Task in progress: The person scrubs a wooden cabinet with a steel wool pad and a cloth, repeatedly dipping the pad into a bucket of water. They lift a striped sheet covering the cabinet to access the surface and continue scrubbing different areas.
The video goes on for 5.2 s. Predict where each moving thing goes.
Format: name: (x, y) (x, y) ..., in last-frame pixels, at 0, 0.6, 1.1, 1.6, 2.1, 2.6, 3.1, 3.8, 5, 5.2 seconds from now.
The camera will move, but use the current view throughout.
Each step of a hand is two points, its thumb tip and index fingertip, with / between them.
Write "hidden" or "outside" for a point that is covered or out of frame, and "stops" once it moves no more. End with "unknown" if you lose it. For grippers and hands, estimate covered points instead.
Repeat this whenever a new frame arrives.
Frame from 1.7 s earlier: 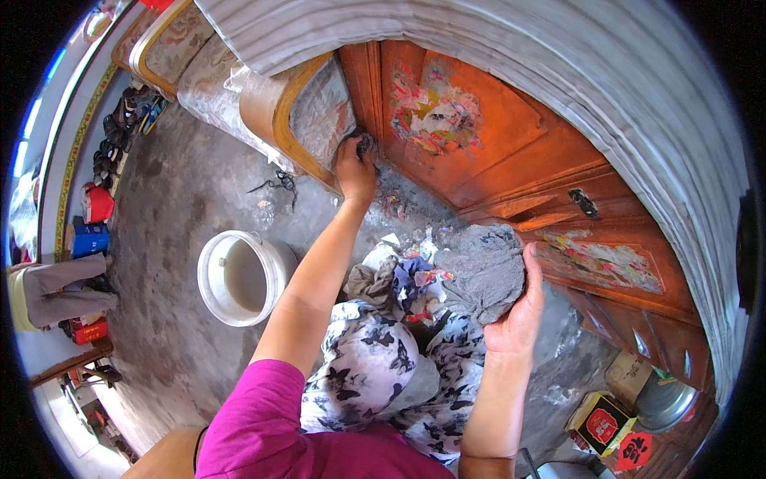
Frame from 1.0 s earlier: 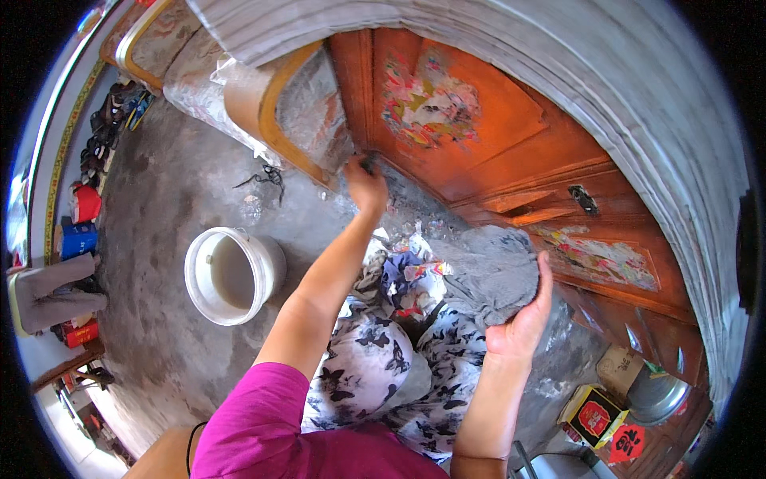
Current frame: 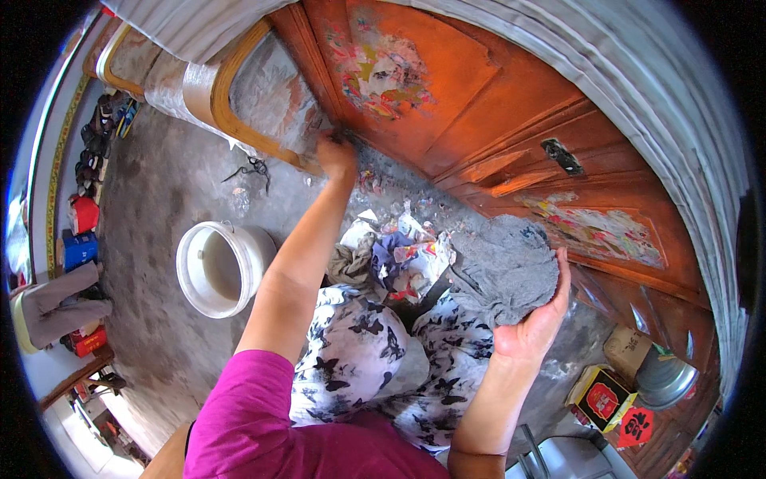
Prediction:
steel wool pad: (336, 138) (426, 181) (440, 183) (487, 161) (420, 107) (408, 113) (413, 101) (434, 85) (450, 127) (388, 72)
gray cloth: (505, 268) (495, 259) (488, 246) (498, 251) (495, 235) (499, 227) (496, 222) (484, 216) (549, 288) (663, 293)
left hand: (345, 137)/(337, 134) (431, 182)/(422, 175) (451, 172)/(445, 165) (471, 178)/(489, 156) (425, 125)/(425, 101) (407, 127)/(407, 103) (407, 106)/(410, 82) (414, 104)/(431, 77) (452, 140)/(474, 79) (388, 80)/outside
right hand: (565, 254)/(543, 234) (552, 237)/(527, 221) (547, 226)/(521, 209) (550, 227)/(525, 209) (542, 213)/(519, 200) (546, 206)/(523, 191) (539, 197)/(517, 184) (530, 192)/(509, 180) (648, 224)/(606, 131) unknown

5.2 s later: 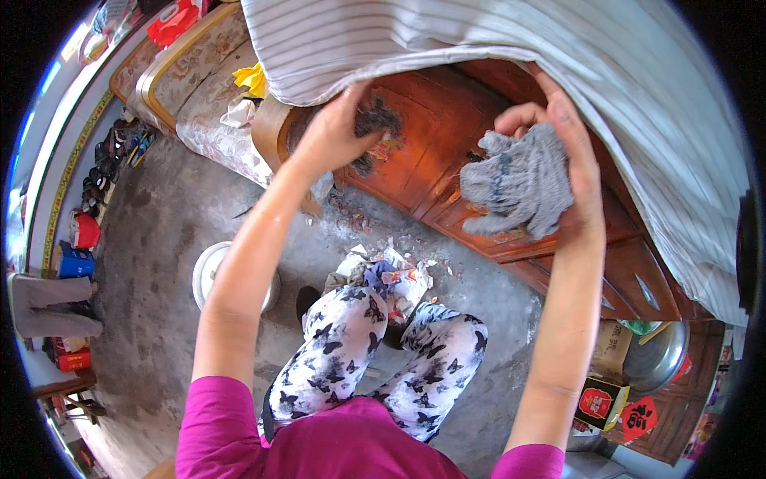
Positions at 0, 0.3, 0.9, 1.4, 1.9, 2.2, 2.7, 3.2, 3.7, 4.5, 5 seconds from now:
steel wool pad: (376, 122) (313, 58) (335, 58) (355, 59) (386, 50) (420, 79) (470, 132) hidden hidden hidden hidden
gray cloth: (521, 182) (543, 174) (549, 140) (502, 187) (539, 127) (531, 137) (547, 140) (558, 150) (556, 154) (540, 172) (552, 188)
striped sheet: (610, 72) (625, 63) (627, 56) (608, 51) (629, 28) (639, 36) (640, 58) (653, 82) (649, 76) (647, 80) (655, 83)
left hand: (376, 127)/(371, 73) (329, 59)/(303, 22) (452, 103)/(460, 81) (364, 64)/(353, 28) (379, 60)/(384, 39) (400, 75)/(419, 58) (445, 139)/(462, 123) (397, 85)/(411, 54) (380, 80)/(404, 54) (357, 86)/(356, 67) (496, 139)/(507, 113)
right hand: (552, 99)/(524, 73) (565, 75)/(525, 61) (584, 53)/(534, 47) (454, 114)/(436, 102) (520, 57)/outside (528, 61)/outside (551, 63)/(507, 27) (573, 68)/(514, 17) (573, 80)/(525, 29) (565, 107)/(547, 82) (576, 125)/(557, 97)

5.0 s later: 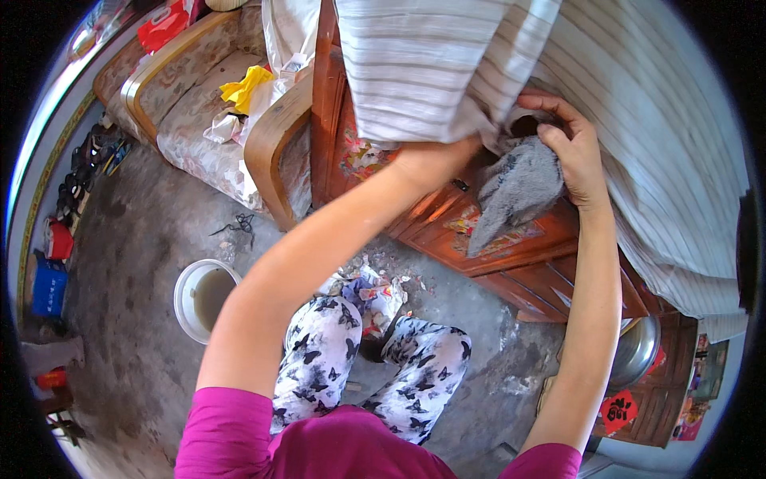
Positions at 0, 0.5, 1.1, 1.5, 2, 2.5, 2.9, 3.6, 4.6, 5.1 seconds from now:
steel wool pad: hidden (345, 43) (365, 50) (390, 58) (366, 45) (352, 74) hidden hidden hidden (481, 146)
gray cloth: (519, 183) (456, 171) (418, 146) (486, 148) (434, 178) (452, 135) (467, 155) (458, 157) (490, 192) (508, 204)
striped sheet: (616, 86) (588, 89) (583, 88) (587, 100) (586, 90) (584, 74) (578, 71) (584, 65) (608, 100) (627, 124)
left hand: (464, 144)/(475, 119) (386, 28)/(390, 23) (407, 44)/(392, 7) (421, 56)/(404, 21) (372, 60)/(375, 40) (333, 75)/(342, 59) (339, 79)/(346, 57) (384, 108)/(403, 94) (458, 154)/(466, 146) (455, 160)/(472, 147)
right hand: (540, 124)/(522, 100) (469, 164)/(458, 147) (460, 148)/(445, 121) (421, 116)/(411, 99) (441, 157)/(419, 98) (480, 107)/(450, 41) (483, 111)/(453, 52) (464, 110)/(443, 53) (494, 145)/(478, 73) (514, 160)/(498, 86)

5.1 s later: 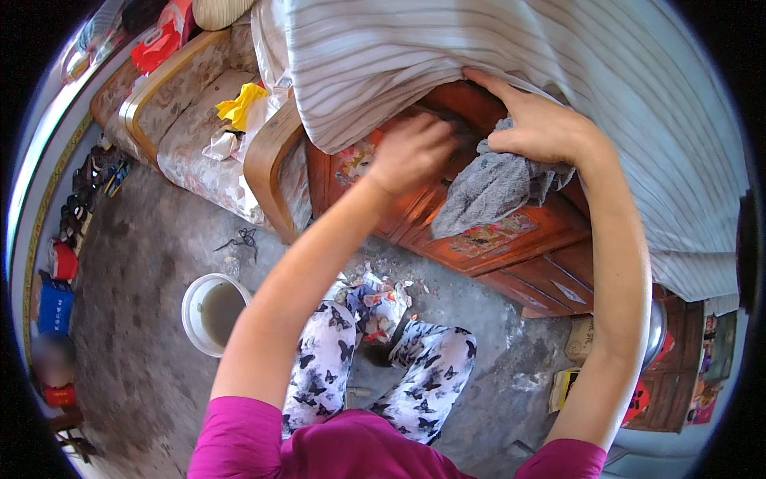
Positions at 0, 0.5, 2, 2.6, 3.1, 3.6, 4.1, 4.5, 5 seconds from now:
steel wool pad: (461, 132) (474, 136) (341, 84) (349, 49) (374, 59) (372, 50) (381, 52) (363, 45) hidden
gray cloth: (493, 186) (503, 193) (448, 174) (358, 135) (435, 132) (440, 170) (427, 121) (393, 150) (410, 147)
striped sheet: (604, 86) (608, 99) (570, 101) (563, 87) (553, 88) (575, 100) (559, 90) (572, 91) (560, 59)
left hand: (437, 149)/(453, 134) (449, 158)/(468, 142) (360, 84)/(349, 57) (383, 39)/(363, 22) (406, 42)/(392, 30) (399, 35)/(381, 24) (409, 38)/(395, 25) (389, 38)/(381, 25) (332, 87)/(341, 58)
right hand: (493, 139)/(470, 69) (525, 155)/(500, 80) (463, 158)/(453, 147) (391, 127)/(371, 102) (378, 117)/(360, 95) (460, 151)/(442, 126) (364, 101)/(352, 87) (385, 116)/(372, 74) (425, 102)/(403, 47)

